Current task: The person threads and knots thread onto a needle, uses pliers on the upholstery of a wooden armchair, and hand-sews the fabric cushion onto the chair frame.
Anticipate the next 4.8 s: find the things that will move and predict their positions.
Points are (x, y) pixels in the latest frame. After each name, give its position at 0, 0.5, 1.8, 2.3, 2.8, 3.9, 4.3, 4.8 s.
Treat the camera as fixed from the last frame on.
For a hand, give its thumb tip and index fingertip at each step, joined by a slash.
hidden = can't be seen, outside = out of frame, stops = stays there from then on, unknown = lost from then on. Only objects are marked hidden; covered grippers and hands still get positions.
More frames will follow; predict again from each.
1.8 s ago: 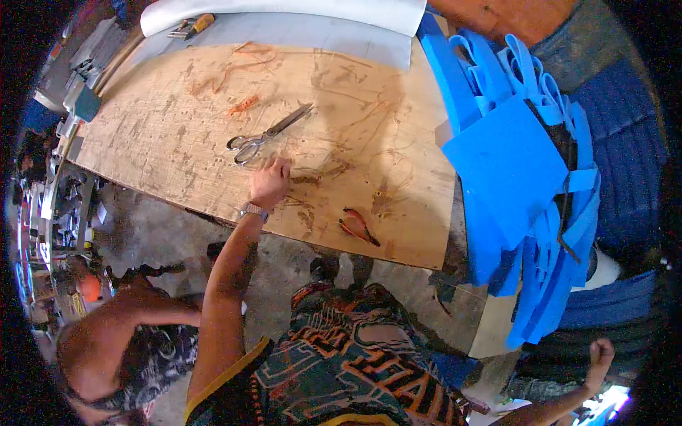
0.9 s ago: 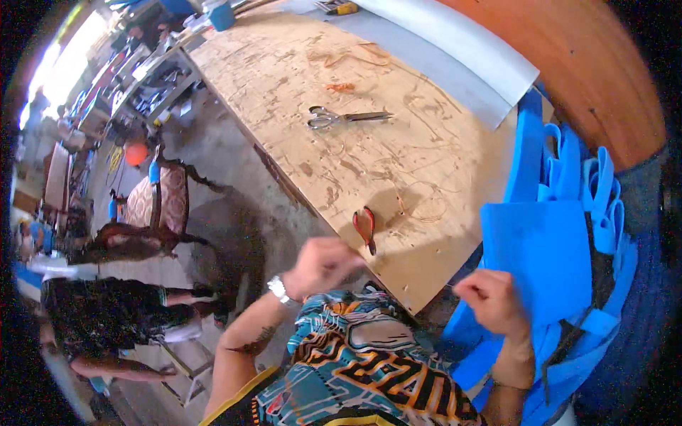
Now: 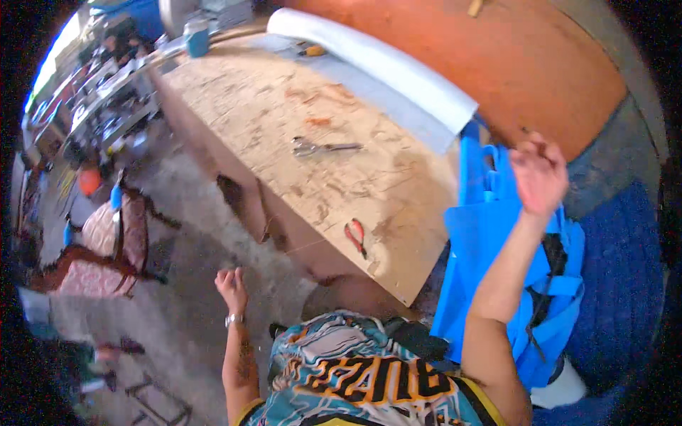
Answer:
orange thread: (320, 243) (470, 97) (167, 180) (150, 252) (161, 263) (178, 281) (167, 268) (158, 285)
left hand: (239, 271)/(238, 275) (257, 272)/(254, 276) (129, 237)/(125, 230) (162, 265)/(161, 258) (160, 277)/(150, 267) (188, 286)/(180, 288) (179, 275)/(169, 272) (158, 288)/(157, 291)
right hand: (561, 152)/(556, 159) (540, 37)/(539, 45) (174, 161)/(173, 157) (148, 242)/(145, 238) (169, 263)/(167, 259) (180, 276)/(173, 272) (168, 270)/(165, 262) (161, 282)/(158, 273)

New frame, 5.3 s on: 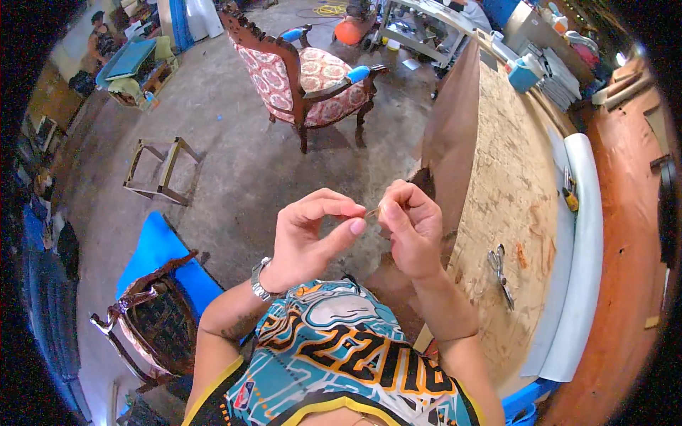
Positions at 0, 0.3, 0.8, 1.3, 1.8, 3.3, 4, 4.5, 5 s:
orange thread: (373, 212) (371, 215) (367, 216) (357, 215) (359, 218) (356, 215) (357, 209) (352, 221) (369, 208)
curved metal needle: (367, 214) (362, 214) (356, 215) (349, 216) hidden hidden hidden hidden hidden
left hand: (359, 228)/(361, 215) (363, 220)/(370, 216) (360, 226)/(365, 214) (343, 220)/(341, 213) (346, 226)/(345, 216) (337, 228)/(357, 210) (345, 210)/(345, 203) (348, 226)/(347, 215) (349, 229)/(356, 207)
right hand: (384, 204)/(383, 210) (378, 208)/(378, 210) (369, 212)/(375, 213) (366, 216)/(371, 213) (368, 220)/(372, 219) (363, 224)/(368, 223) (364, 221)/(368, 207) (360, 221)/(367, 221) (375, 217)/(374, 217)

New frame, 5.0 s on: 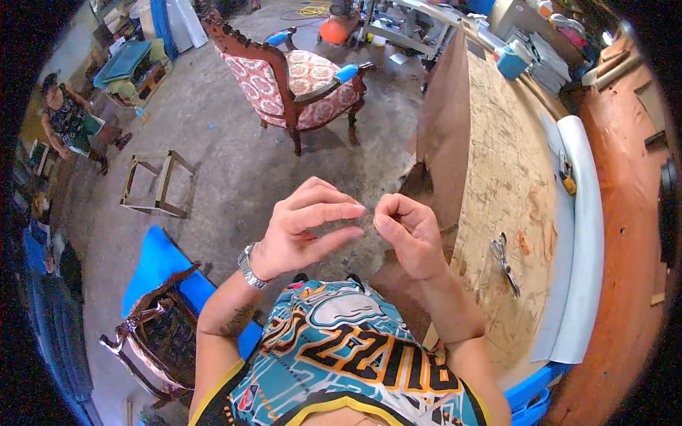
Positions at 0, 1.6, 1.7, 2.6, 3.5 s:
orange thread: (372, 212) (361, 218) (361, 218) (350, 225) (382, 228)
left hand: (353, 235)/(359, 212) (353, 219)/(358, 217) (353, 220)/(358, 219) (324, 192)/(317, 182) (368, 227)/(370, 219)
right hand: (378, 220)/(378, 221) (364, 221)/(367, 224) (365, 222)/(367, 224) (357, 234)/(362, 236) (386, 237)/(388, 239)

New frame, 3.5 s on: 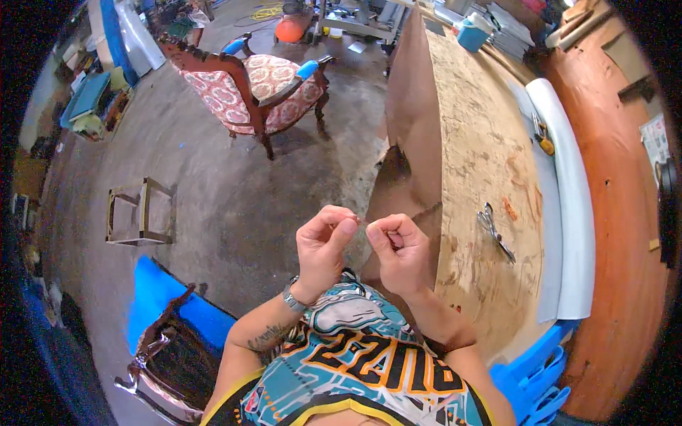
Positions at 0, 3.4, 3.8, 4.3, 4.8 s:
orange thread: (363, 222) (398, 176) (269, 285) (199, 346) (188, 371)
left hand: (350, 223)/(350, 215) (352, 202)/(364, 214) (211, 307)/(225, 282) (177, 352)/(169, 334) (184, 381)/(174, 376)
right hand: (369, 230)/(372, 231) (601, 24)/(592, 25) (404, 145)/(375, 114) (204, 343)/(206, 342) (195, 371)/(198, 371)

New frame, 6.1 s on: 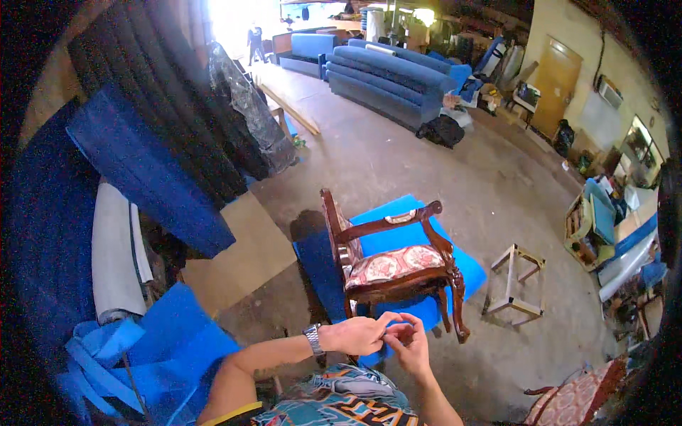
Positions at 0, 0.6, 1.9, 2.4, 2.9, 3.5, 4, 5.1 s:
left hand: (380, 341)/(395, 318) (379, 252)/(393, 239) (294, 238)/(292, 238) (227, 204)/(240, 197) (376, 252)/(379, 249) (396, 302)/(398, 303) (423, 361)/(418, 360) (338, 237)/(335, 236)
right hand: (387, 337)/(400, 317) (392, 268)/(389, 271) unknown

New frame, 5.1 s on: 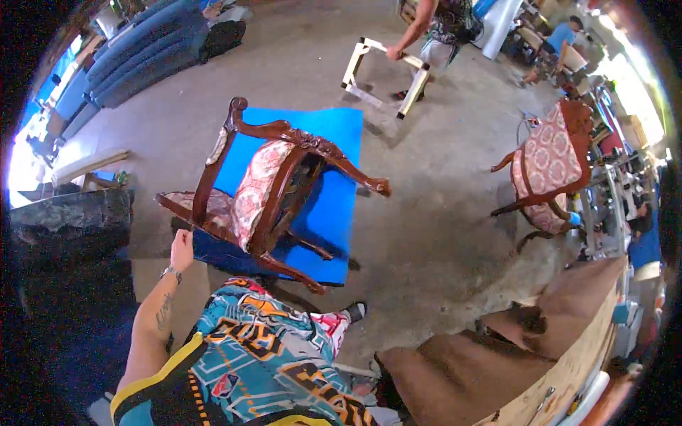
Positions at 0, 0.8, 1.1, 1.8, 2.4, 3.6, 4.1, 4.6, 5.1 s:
red-handled pliers: hidden (344, 285) (283, 235) (288, 243) (292, 244) (258, 183) (254, 181) (265, 182) (268, 191)
curved metal needle: hidden hidden hidden (273, 200) (289, 218) (283, 218) (284, 216) (291, 211) (289, 220)
left hand: (191, 235)/(188, 236) (202, 205)/(202, 203) (238, 191)/(239, 188) (263, 208)/(265, 204) (276, 221)/(284, 218) (272, 225)/(280, 222) (275, 224)/(280, 220) (281, 216)/(288, 213) (276, 228)/(279, 226)
right hand: (522, 394)/(520, 393) (370, 295)/(377, 283) (324, 242)/(312, 237) (294, 245)/(295, 246) (307, 241)/(305, 240) (273, 192)/(283, 199) (270, 189)/(279, 198) (280, 187)/(291, 195) (282, 199)/(293, 202)

